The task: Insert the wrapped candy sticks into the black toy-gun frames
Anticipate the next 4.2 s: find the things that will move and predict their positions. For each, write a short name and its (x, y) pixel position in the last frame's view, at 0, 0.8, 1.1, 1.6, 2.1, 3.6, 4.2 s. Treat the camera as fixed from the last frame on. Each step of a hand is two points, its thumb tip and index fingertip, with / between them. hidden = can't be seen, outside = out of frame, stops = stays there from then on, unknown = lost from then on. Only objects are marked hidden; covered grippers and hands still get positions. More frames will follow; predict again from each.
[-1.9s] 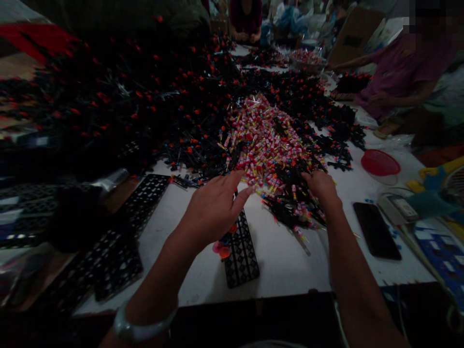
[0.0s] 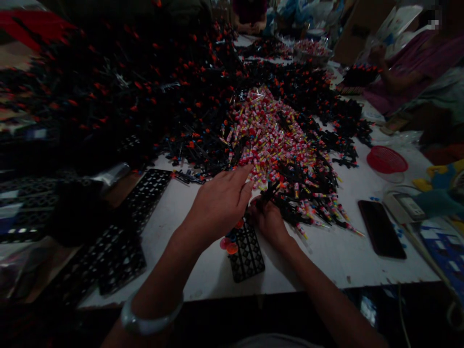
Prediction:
black toy gun: hidden hidden hidden (306, 182) (267, 219) (257, 247) hidden
left hand: (253, 184)/(253, 169) (262, 187)/(256, 168) (264, 191)/(256, 171) (264, 185)/(254, 170) (262, 186)/(255, 170) (267, 194)/(264, 171) (264, 191)/(266, 173)
right hand: (249, 207)/(249, 208) (249, 212)/(246, 211) (248, 213)/(244, 211) (305, 184)/(305, 183) (250, 231)/(247, 231) (243, 251)/(236, 245) (274, 238)/(276, 236)

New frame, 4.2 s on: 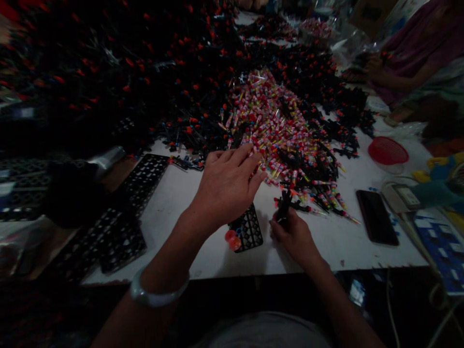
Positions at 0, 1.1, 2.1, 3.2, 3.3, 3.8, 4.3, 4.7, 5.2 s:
black toy gun: (283, 208) (240, 247) hidden hidden hidden hidden hidden hidden hidden
black toy gun: hidden (290, 204) (263, 238) hidden hidden hidden hidden hidden hidden
black toy gun: hidden hidden hidden (270, 191) (263, 198) hidden hidden hidden hidden
black toy gun: hidden hidden hidden hidden hidden hidden (285, 188) (265, 199) hidden
left hand: (265, 175)/(267, 157) (264, 173)/(267, 156) (265, 171)/(269, 154) (268, 169)/(270, 152) (268, 169)/(269, 152) (273, 172)/(270, 149) (270, 168)/(272, 150) (271, 168)/(271, 151) (277, 173)/(272, 150)
right hand: (273, 223)/(275, 221) (241, 242)/(236, 241) (244, 247)/(239, 243) (246, 203)/(248, 202) (246, 202)/(246, 201) unknown

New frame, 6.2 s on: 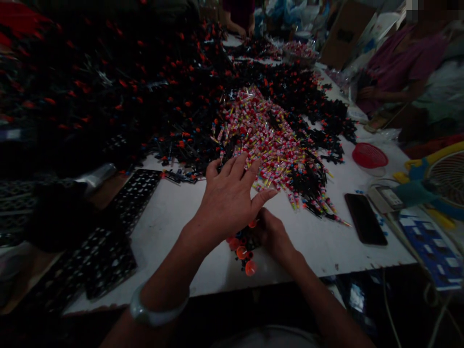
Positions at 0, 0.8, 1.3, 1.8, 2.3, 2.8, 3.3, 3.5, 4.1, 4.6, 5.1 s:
black toy gun: hidden hidden hidden (290, 185) (264, 185) hidden hidden hidden hidden hidden hidden
black toy gun: hidden hidden hidden (320, 206) (320, 206) (321, 210) (275, 195) (279, 195) (265, 206) hidden hidden
left hand: (277, 193)/(264, 163) (269, 186)/(267, 163) (269, 187)/(266, 161) (271, 194)/(267, 170) (270, 191)/(270, 167) (267, 190)/(271, 176) (267, 190)/(272, 174) (267, 189)/(273, 174) (271, 189)/(273, 176) (268, 189)/(270, 178) (256, 190)/(265, 175)
right hand: (257, 218)/(255, 216) (252, 225)/(253, 223) (286, 210)/(286, 206) (275, 201)/(279, 197) (250, 201)/(248, 197) (329, 217)/(334, 215) (255, 209)/(259, 204) (259, 208)/(263, 202) (260, 210)/(258, 206) (322, 188)/(323, 191) (295, 199)/(292, 202)

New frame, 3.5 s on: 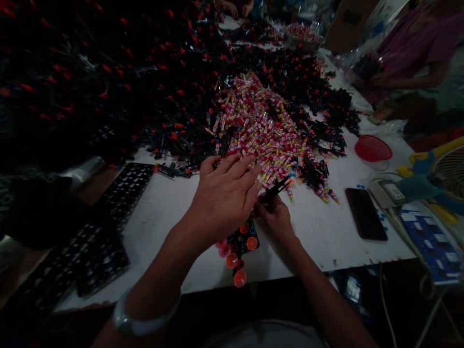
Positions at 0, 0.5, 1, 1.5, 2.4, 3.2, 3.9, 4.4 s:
black toy gun: (273, 192) (258, 205) hidden hidden hidden hidden hidden hidden
black toy gun: hidden hidden hidden (283, 182) hidden (283, 193) (257, 205) hidden
left hand: (260, 186)/(267, 170) (264, 186)/(268, 172) (261, 186)/(265, 174) (250, 187)/(259, 171) unknown
right hand: (254, 205)/(259, 199) (255, 207)/(254, 203) (320, 183)/(321, 187) (292, 195)/(289, 198) unknown

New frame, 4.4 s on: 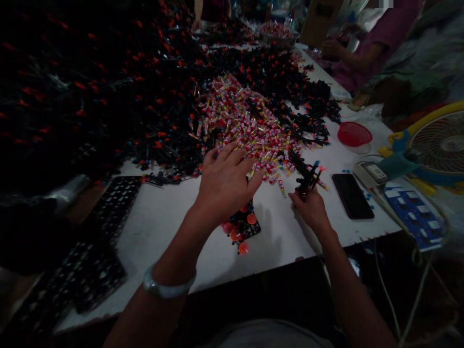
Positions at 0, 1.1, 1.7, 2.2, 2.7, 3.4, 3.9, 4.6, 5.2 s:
black toy gun: (307, 181) (252, 233) hidden hidden hidden hidden hidden hidden hidden
black toy gun: hidden hidden (296, 169) (292, 176) (290, 168) (280, 217) (275, 223) (296, 191) (281, 188)
left hand: (263, 171)/(259, 164) (263, 172)/(261, 162) (274, 184)/(265, 156) (273, 190)/(267, 171) (272, 189)/(267, 172) (271, 187)/(269, 172) (272, 187)/(269, 173) (273, 190)/(267, 171) (268, 188)/(267, 171)
right hand: (288, 195)/(292, 192) (250, 230)/(243, 228) (304, 185)/(305, 183) (307, 186)/(308, 184) (302, 184)/(305, 182) (254, 231)/(251, 228) (253, 235)/(247, 232) (286, 207)/(290, 201) (257, 201)/(257, 199)

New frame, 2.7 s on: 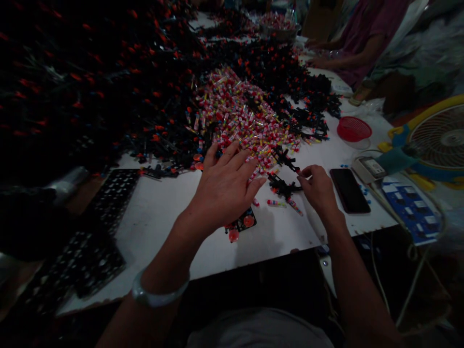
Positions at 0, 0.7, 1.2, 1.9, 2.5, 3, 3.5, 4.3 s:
black toy gun: (287, 161) (276, 210) (271, 215) (293, 184) (277, 181) (254, 205) hidden hidden
black toy gun: (283, 187) (283, 187) (283, 187) (283, 187) (283, 187) (283, 187) (294, 173) (256, 200)
right hand: (299, 178)/(301, 176) (250, 223)/(247, 220) (249, 227)/(243, 224) (282, 200)/(286, 195) (253, 194)/(254, 192) (250, 202)/(245, 198) (299, 194)/(302, 195) (242, 207)/(239, 208)

